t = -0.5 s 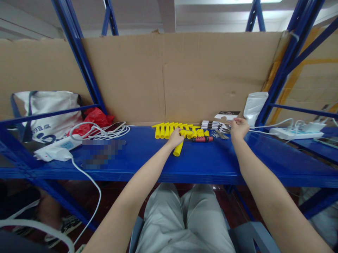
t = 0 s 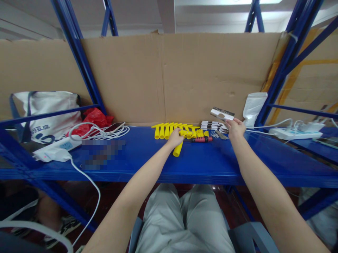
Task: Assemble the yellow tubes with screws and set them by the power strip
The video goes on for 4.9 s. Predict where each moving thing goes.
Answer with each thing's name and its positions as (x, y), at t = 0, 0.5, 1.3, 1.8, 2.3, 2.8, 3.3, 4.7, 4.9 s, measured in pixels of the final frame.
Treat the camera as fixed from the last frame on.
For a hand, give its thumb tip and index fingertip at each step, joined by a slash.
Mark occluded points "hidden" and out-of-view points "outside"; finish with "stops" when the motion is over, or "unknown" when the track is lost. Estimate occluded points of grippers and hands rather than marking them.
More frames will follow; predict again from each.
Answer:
yellow T-shaped scraper: (180, 144) (179, 144) (179, 144) (176, 137) (167, 133) (161, 129) (169, 128) (198, 142) (198, 143)
black and white card sleeve: (222, 114) (218, 114) (205, 117) (200, 121) (195, 127) (191, 129) (190, 130) (192, 125) (192, 124)
left hand: (182, 136)/(182, 130) (182, 136)/(182, 130) (185, 138)/(180, 132) (177, 129)/(174, 126) (164, 125)/(163, 123) (165, 124)/(161, 121) (176, 125)/(170, 121) (181, 117)/(192, 123) (181, 117)/(189, 119)
right hand: (226, 120)/(233, 116) (222, 120)/(229, 117) (209, 121)/(215, 123) (205, 124)/(211, 125) (202, 130)/(207, 128) (199, 131)/(204, 129) (198, 131)/(203, 130) (198, 125)/(205, 128) (198, 126)/(204, 128)

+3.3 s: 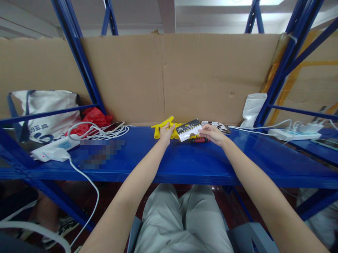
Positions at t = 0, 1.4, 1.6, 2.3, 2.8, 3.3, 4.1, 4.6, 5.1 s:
yellow T-shaped scraper: (168, 129) (197, 143) (197, 143) (202, 144) (199, 142) (202, 146) (228, 129) (242, 133) (256, 139)
black and white card sleeve: (189, 130) (191, 125) (191, 125) (189, 127) (185, 130) (185, 132) (225, 108) (236, 116) (248, 125)
left hand: (175, 125)/(170, 121) (180, 117)/(191, 124) (180, 117)/(189, 120) (185, 129)/(183, 127) (179, 129)/(175, 122) (179, 130)/(180, 126) (177, 128)/(176, 126) (179, 130)/(180, 126) (179, 130)/(180, 127)
right hand: (197, 131)/(203, 130) (197, 126)/(204, 128) (197, 126)/(204, 128) (196, 126)/(201, 128) (192, 134)/(194, 131) (190, 140)/(189, 135) (222, 121)/(219, 116) unknown

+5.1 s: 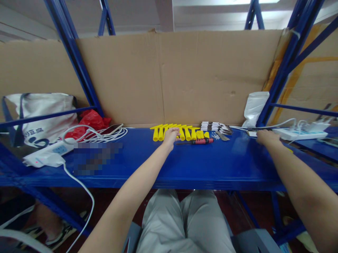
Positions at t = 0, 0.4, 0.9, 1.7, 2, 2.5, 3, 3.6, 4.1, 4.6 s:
yellow T-shaped scraper: (261, 139) (274, 143) stops
black and white card sleeve: (251, 125) (262, 133) stops
yellow T-shaped tube handle: (156, 134) (156, 134) (156, 134) (156, 134) (155, 132) (155, 132) (155, 127) (155, 121) (167, 118) (174, 134)
left hand: (179, 132)/(180, 128) (179, 131)/(180, 129) (178, 131)/(180, 129) (159, 133)/(160, 131) (159, 134)/(157, 132) (158, 134)/(154, 131) unknown

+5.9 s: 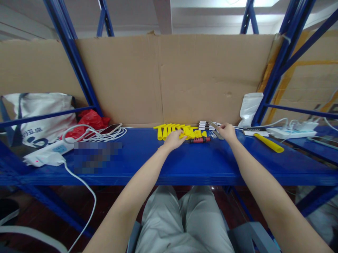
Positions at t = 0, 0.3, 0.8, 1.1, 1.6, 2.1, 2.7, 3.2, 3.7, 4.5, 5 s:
metal scraper blade: (215, 126) (195, 127) (188, 132) (189, 131) (190, 130) (191, 130) (192, 132) stops
left hand: (186, 137)/(184, 134) (185, 137)/(184, 134) (184, 136)/(184, 133) (184, 136)/(184, 128) (184, 136)/(189, 131) stops
right hand: (218, 128)/(217, 129) (202, 129)/(203, 131) (193, 134)/(197, 136) (194, 134)/(196, 137) (194, 133)/(197, 136) (194, 133)/(197, 136) (192, 135)/(195, 137) (191, 134)/(195, 137) (200, 130)/(200, 133) (210, 134)/(207, 136) (203, 136)/(207, 138)

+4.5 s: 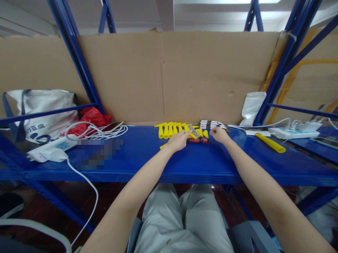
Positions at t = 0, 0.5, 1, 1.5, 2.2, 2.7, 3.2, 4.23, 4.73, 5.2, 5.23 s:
small yellow clamp plate: (205, 134) (205, 134) (206, 132) (206, 124) (208, 127) (203, 127) (196, 131) stops
right hand: (211, 132)/(208, 135) (205, 135)/(208, 137) (208, 134)/(210, 134) (212, 120)/(211, 123) (208, 127)/(206, 123) (202, 125)/(204, 125) (194, 128)/(196, 129) (194, 130)/(197, 128) (210, 126)/(209, 124) (210, 133)/(210, 132) (210, 133)/(210, 132)

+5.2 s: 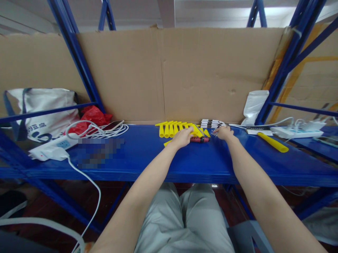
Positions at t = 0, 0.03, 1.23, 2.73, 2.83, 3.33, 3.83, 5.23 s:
small yellow clamp plate: (196, 130) (196, 130) (199, 133) (200, 135) (200, 135) (201, 136) (201, 136) (195, 131)
right hand: (211, 132)/(211, 132) (211, 132)/(211, 132) (218, 134)/(212, 132) (208, 128)/(206, 129) (205, 126)/(203, 127) (199, 129)/(198, 131) (199, 128)/(199, 124) (195, 129)/(194, 131)

